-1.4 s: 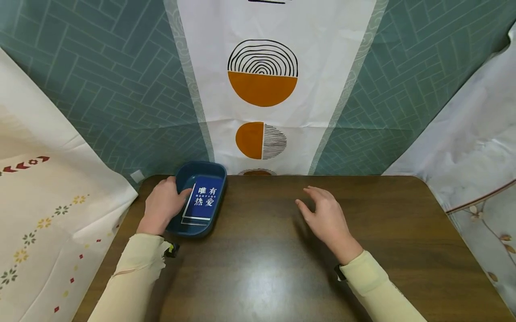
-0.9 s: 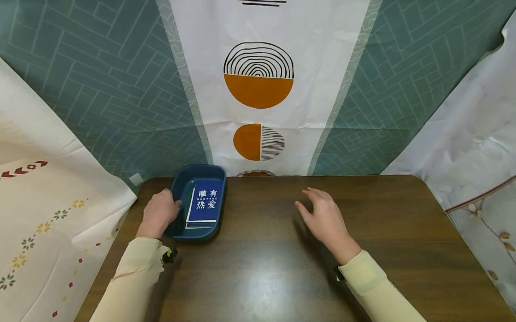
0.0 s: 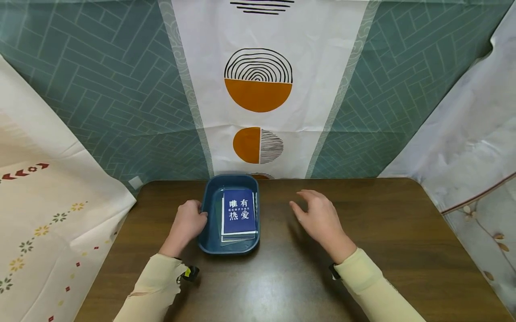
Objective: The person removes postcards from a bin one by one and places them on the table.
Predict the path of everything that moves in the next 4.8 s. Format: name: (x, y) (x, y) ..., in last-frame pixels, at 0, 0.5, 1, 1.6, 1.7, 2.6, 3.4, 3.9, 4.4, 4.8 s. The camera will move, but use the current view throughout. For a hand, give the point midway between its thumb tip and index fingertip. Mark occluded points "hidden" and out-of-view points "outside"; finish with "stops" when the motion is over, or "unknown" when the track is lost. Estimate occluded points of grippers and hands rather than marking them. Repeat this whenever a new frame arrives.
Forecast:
dark teal plastic bin: (230, 214) (242, 215) stops
blue postcard reading 唯有热爱: (239, 211) (249, 212) (246, 211) (247, 211) (247, 211) (241, 215) (240, 215) (250, 207) (265, 186) (292, 180)
left hand: (201, 212) (214, 215) stops
right hand: (292, 199) (272, 200) (247, 203) (243, 208) (242, 210) (241, 209) (246, 205) (251, 204) (271, 187) (297, 183)

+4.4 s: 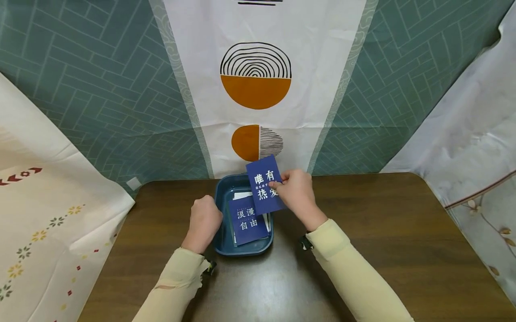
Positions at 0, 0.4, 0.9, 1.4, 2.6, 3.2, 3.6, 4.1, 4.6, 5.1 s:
blue postcard reading 唯有热爱: (265, 185) (292, 177) (294, 190) (290, 197) (286, 199) stops
right hand: (271, 186) (297, 181) (300, 193) (296, 199) (293, 197) (253, 195) (242, 210) (241, 218) stops

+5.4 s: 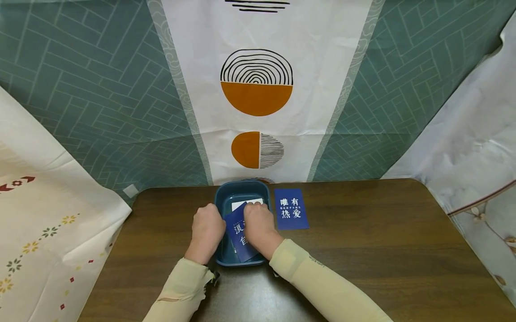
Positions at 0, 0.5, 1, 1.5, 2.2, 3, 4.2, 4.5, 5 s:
blue postcard reading 浪漫自由: (244, 232) (244, 231) (243, 230) (246, 225) (259, 203) (286, 194) (301, 205) stops
right hand: (246, 219) (245, 217) (243, 217) (248, 218) (261, 195) (292, 186) (306, 199) (305, 200) (305, 203)

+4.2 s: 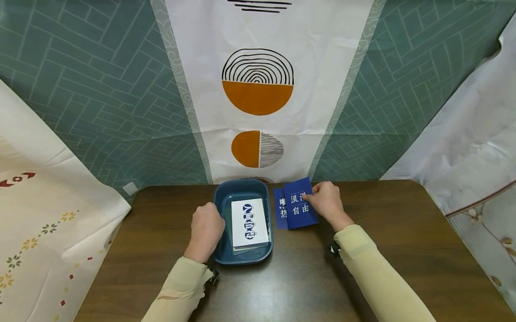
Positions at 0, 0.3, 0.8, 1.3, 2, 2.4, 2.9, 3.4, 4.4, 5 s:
right hand: (306, 199) (304, 200) (304, 203) (303, 205) (301, 201) (281, 192) (249, 204) (241, 221) (238, 227) (239, 218)

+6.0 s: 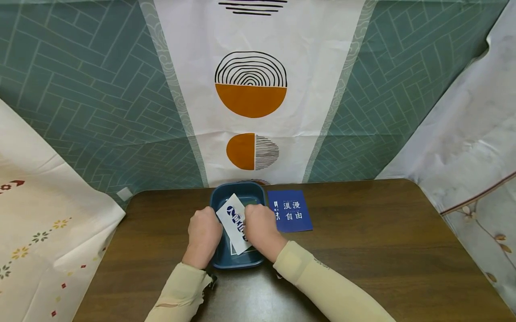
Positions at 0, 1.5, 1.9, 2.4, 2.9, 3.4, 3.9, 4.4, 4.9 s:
white postcard with blue circular lettering: (237, 223) (265, 193) (278, 193) (299, 190) (308, 199) (305, 205) (304, 207) stops
right hand: (243, 220) (273, 195) (286, 196) (309, 195) (316, 202) (313, 207) stops

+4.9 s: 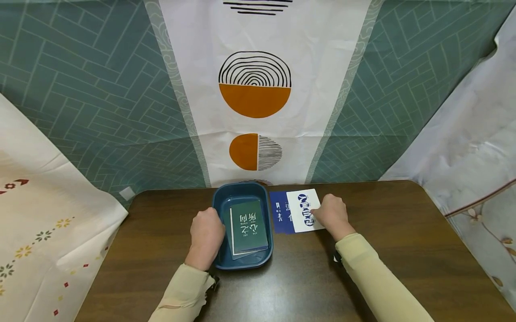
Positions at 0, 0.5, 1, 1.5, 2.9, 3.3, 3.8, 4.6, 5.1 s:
green postcard with white lettering: (249, 225) (249, 225) (249, 225) (249, 225) (247, 224) (242, 225) (238, 225) stops
right hand: (316, 210) (311, 206) (285, 196) (256, 206) (239, 234) (237, 232) (237, 233) (243, 227) (245, 223)

